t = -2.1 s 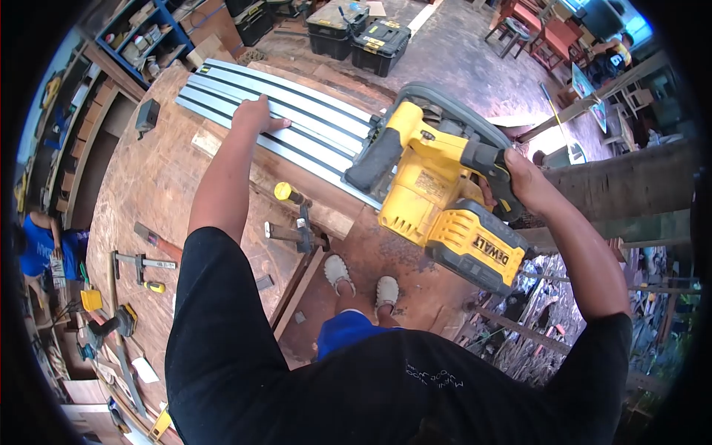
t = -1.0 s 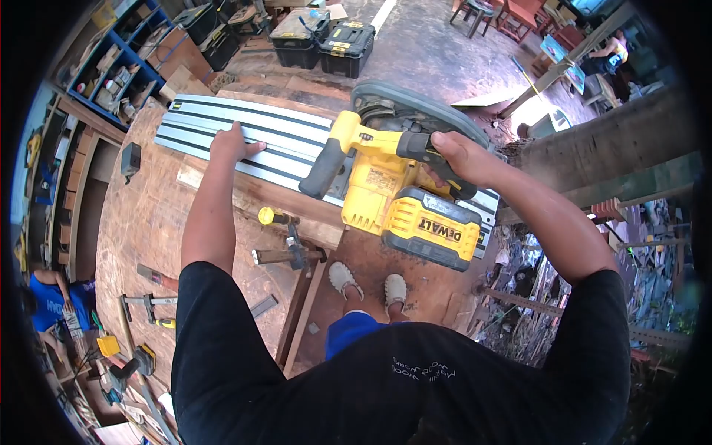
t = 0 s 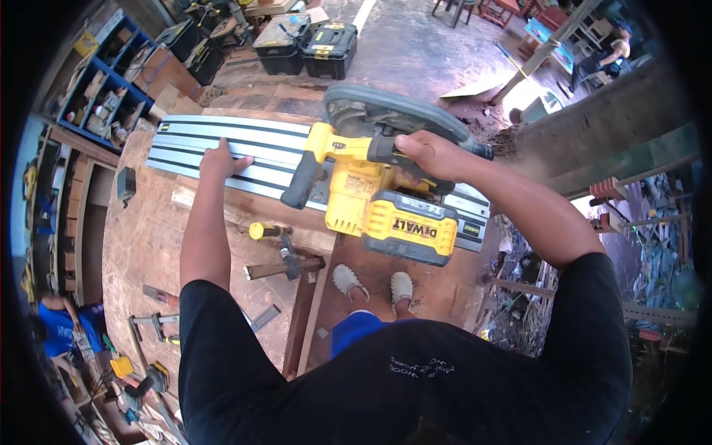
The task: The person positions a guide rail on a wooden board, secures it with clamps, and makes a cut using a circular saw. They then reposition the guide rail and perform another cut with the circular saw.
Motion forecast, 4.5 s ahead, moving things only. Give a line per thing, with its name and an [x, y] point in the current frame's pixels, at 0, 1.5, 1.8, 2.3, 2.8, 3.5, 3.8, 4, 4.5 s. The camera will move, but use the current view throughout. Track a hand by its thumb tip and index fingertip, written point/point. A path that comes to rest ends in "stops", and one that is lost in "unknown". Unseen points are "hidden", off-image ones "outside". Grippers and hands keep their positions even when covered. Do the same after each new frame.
yellow DeWalt circular saw: [376, 176] [370, 176] [370, 178] [364, 178] [358, 176] [353, 179] [351, 179] [351, 178] [344, 179]
left hand: [250, 160]/[222, 142] [255, 161]/[226, 141] [255, 162]/[227, 145] [238, 161]/[221, 137] [234, 168]/[224, 162] [236, 175]/[227, 165] stops
right hand: [394, 139]/[404, 174] [383, 135]/[389, 169] [382, 134]/[392, 170] [378, 132]/[388, 169] [380, 132]/[385, 166] [387, 118]/[382, 154] [385, 121]/[385, 155] [384, 121]/[384, 155] [375, 121]/[374, 152]

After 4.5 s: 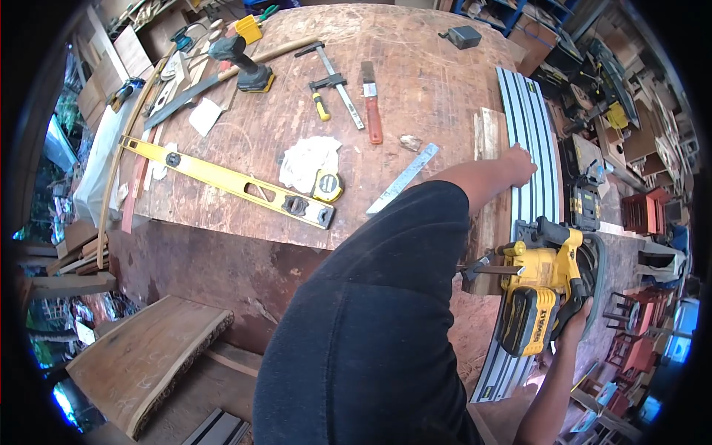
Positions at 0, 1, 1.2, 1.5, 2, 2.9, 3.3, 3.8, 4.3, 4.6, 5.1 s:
yellow DeWalt circular saw: [547, 280] [549, 279] [551, 279] [552, 275] [552, 270] [555, 267] [557, 268] [555, 267] [553, 262] [552, 253] [554, 249]
left hand: [523, 178]/[528, 170] [521, 186]/[533, 176] [522, 186]/[531, 180] [523, 186]/[533, 179] [523, 186]/[532, 181] [525, 186]/[534, 184] [527, 186]/[537, 183] [524, 192]/[534, 187] [531, 194]/[528, 180] [528, 185]/[524, 164] [512, 171]/[495, 143]
right hand: [592, 297]/[568, 298] [589, 295]/[562, 299] [589, 292]/[563, 299] [591, 292]/[566, 297] [592, 288]/[568, 292] [591, 283]/[563, 287] [591, 281]/[565, 283] [590, 281]/[562, 282] [591, 276]/[564, 282] [592, 273]/[571, 273] [593, 267]/[572, 266]

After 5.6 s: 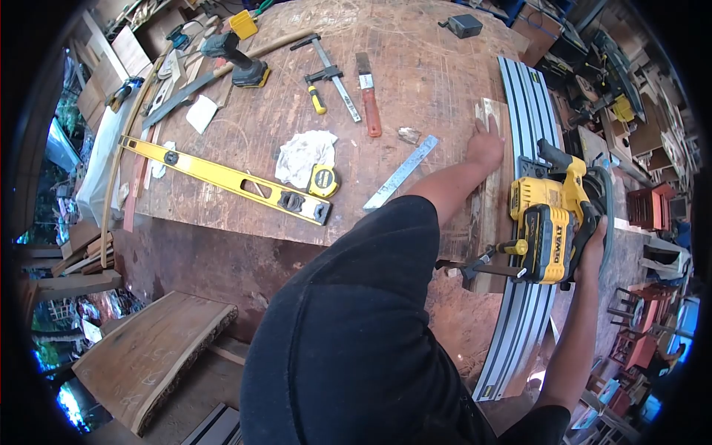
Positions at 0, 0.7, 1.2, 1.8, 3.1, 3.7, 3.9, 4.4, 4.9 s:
yellow DeWalt circular saw: [558, 205] [565, 204] [567, 203] [567, 198] [568, 185] [567, 182] [568, 180] [568, 174] [567, 167]
left hand: [502, 139]/[487, 115] [505, 141]/[493, 115] [506, 143]/[495, 118] [505, 145]/[496, 120] [508, 149]/[502, 124] stops
right hand: [604, 215]/[581, 220] [605, 206]/[578, 220] [606, 203]/[577, 215] [604, 197]/[578, 210] [604, 179]/[577, 190] [603, 174]/[576, 187] [603, 172]/[576, 185] [602, 165]/[576, 180] [602, 159]/[576, 175]

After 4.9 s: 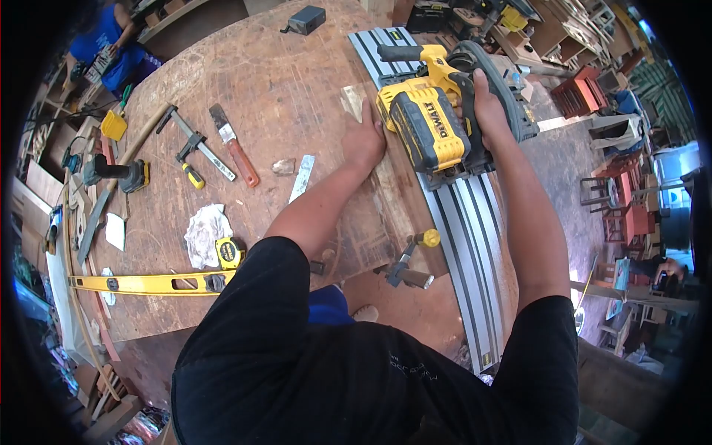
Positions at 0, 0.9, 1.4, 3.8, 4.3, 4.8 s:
yellow DeWalt circular saw: [445, 102] [439, 94] [436, 86] [425, 77] [446, 117] [484, 184]
left hand: [380, 123]/[364, 100] [380, 124]/[366, 102] [380, 123]/[367, 100] [381, 184]/[368, 148] [377, 184]/[364, 146] [361, 206]/[360, 179]
right hand: [479, 71]/[460, 104] [468, 59]/[450, 87] [462, 48]/[452, 71] [446, 40]/[449, 49] [478, 94]/[477, 103] [525, 195]/[522, 190]

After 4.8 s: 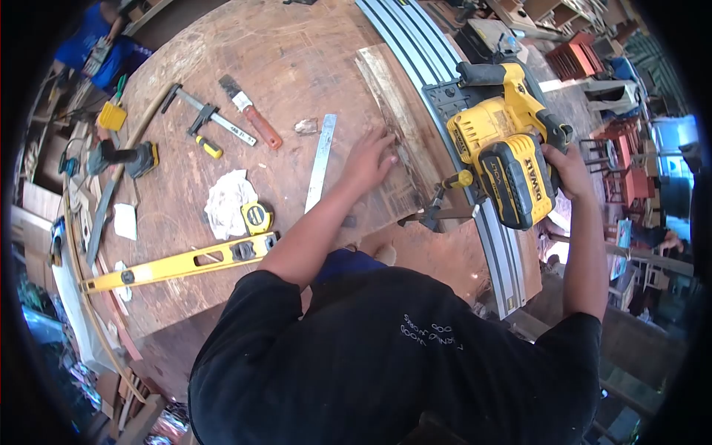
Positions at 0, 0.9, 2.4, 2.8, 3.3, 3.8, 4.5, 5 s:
yellow DeWalt circular saw: [503, 136] [540, 117] [276, 53] stops
aluminium guide rail with black stripes: [441, 120] [441, 120] [441, 120] [441, 120] [441, 120] [508, 189] [554, 246] [568, 262]
left hand: [392, 158]/[389, 133] [301, 278]/[291, 260] [246, 223]/[245, 202] [362, 299]/[369, 279] [438, 287]/[441, 263] [501, 241]/[503, 239] [543, 220]/[540, 215] [563, 285]/[562, 265]
right hand: [543, 146]/[538, 142] [607, 112]/[596, 105] [285, 189]/[292, 150] [468, 304]/[470, 287] [522, 273]/[543, 265] [511, 296]/[520, 273] [555, 332]/[560, 315] [509, 309]/[511, 306]

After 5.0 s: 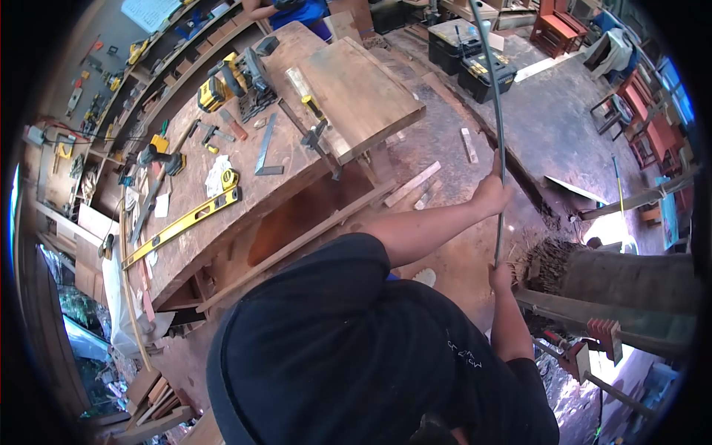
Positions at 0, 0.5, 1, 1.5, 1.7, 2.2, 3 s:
aluminium guide rail with black stripes: [501, 156] [441, 114] [251, 201] [190, 269] [186, 278] [197, 287] [167, 277]
yellow tape measure: [229, 179] [229, 179] [229, 179] [229, 179] [229, 179] [226, 179] [245, 241]
left hand: [505, 184]/[496, 163] [415, 195]/[415, 182] [231, 225]/[232, 219] [175, 274]/[180, 269] [179, 283]/[185, 281] [175, 294]/[184, 287] [219, 263]/[213, 245]
right hand: [491, 265]/[496, 262] [480, 131]/[491, 123] [248, 194]/[251, 189] [191, 262]/[196, 257] [186, 264]/[192, 258] [222, 186]/[219, 183] [230, 242]/[241, 242]

